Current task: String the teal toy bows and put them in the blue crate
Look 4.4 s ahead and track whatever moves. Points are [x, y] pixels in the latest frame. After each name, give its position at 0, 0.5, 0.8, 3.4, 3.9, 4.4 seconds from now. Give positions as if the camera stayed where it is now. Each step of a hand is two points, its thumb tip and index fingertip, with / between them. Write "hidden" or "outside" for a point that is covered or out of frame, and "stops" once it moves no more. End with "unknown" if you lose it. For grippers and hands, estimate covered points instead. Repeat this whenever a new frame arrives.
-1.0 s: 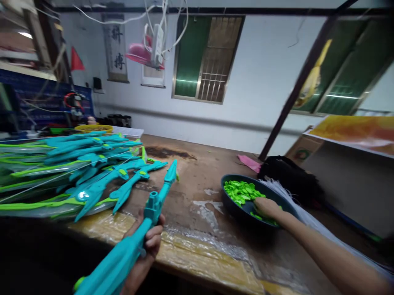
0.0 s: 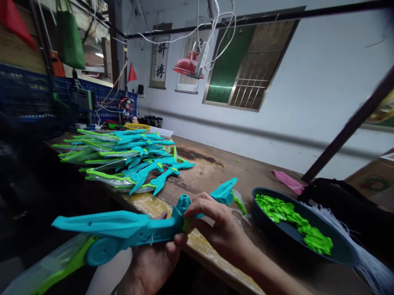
teal toy bow with green limbs: [166, 227] [160, 232] [164, 245] outside hidden hidden
left hand: [168, 218]/[174, 207] [165, 219]/[174, 214] [169, 227]/[178, 233] [264, 292]/outside unknown
right hand: [189, 218]/[187, 223] [182, 219]/[177, 223] [185, 230]/[173, 205] outside outside outside

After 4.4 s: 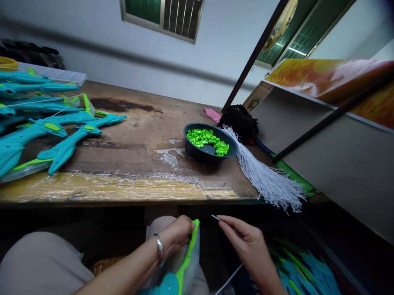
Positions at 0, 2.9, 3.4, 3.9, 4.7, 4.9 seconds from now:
white bowstring: [233, 275] outside outside hidden hidden hidden
right hand: [220, 224]/[215, 220] outside unknown

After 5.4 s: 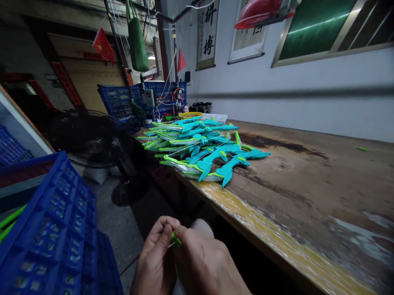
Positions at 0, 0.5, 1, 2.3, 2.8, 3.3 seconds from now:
teal toy bow with green limbs: [175, 244] [187, 267] [191, 269] [203, 282] [205, 287] [209, 291]
white bowstring: [172, 244] [184, 244] [194, 244] [214, 282] [203, 251] [205, 250]
left hand: [173, 225]/[174, 228] [182, 225]/[186, 229] [191, 232]/[191, 239] [203, 248]/[198, 258] stops
right hand: [181, 244]/[172, 244] [190, 223]/[182, 223] [199, 224]/[195, 228] [210, 250]/[213, 265] [208, 246]/[206, 257] [210, 247]/[207, 260]

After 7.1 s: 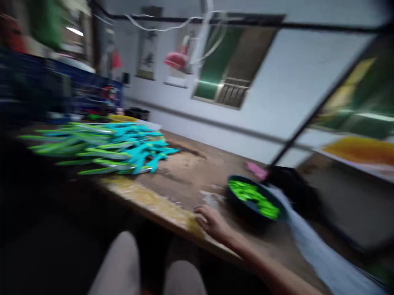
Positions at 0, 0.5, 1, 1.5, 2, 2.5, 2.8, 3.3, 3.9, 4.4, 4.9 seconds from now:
teal toy bow with green limbs: hidden hidden [170, 191] [177, 204] [181, 212] [183, 214] [182, 215] [182, 217] [172, 197] [156, 184] [162, 215]
small green plastic insert: hidden hidden hidden [215, 199] [199, 207] [190, 214] [189, 215] [190, 225] [175, 195] hidden hidden
right hand: [189, 219]/[190, 215] [244, 191]/[246, 191] [245, 190]/[247, 192] [220, 200]/[211, 192] [201, 208]/[199, 205] [193, 210]/[190, 212] [194, 213]/[193, 195] [191, 230]/[196, 222] [242, 195]/[246, 198] [249, 191]/[252, 194] [176, 202]/[169, 198]

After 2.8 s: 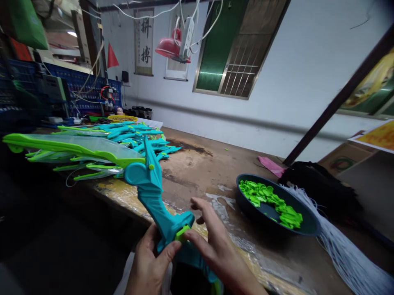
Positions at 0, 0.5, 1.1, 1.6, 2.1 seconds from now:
teal toy bow with green limbs: [173, 234] [174, 234] [164, 206] [142, 192] [148, 234]
small green plastic insert: [182, 233] [184, 244] [167, 203] hidden hidden
right hand: [188, 230]/[188, 206] [185, 251]/[192, 240] [249, 196]/[255, 199] [257, 192]/[261, 194] [163, 219]/[154, 214]

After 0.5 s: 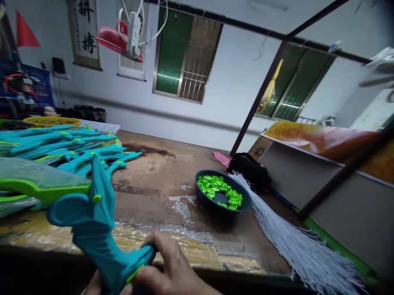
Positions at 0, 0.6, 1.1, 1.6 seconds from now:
teal toy bow with green limbs: [122, 266] [110, 233] [71, 226] [77, 287]
small green plastic insert: [135, 274] [116, 227] hidden hidden
right hand: [136, 283]/[145, 264] [206, 190]/[210, 192] [211, 186]/[214, 187] [99, 256]/[81, 257]

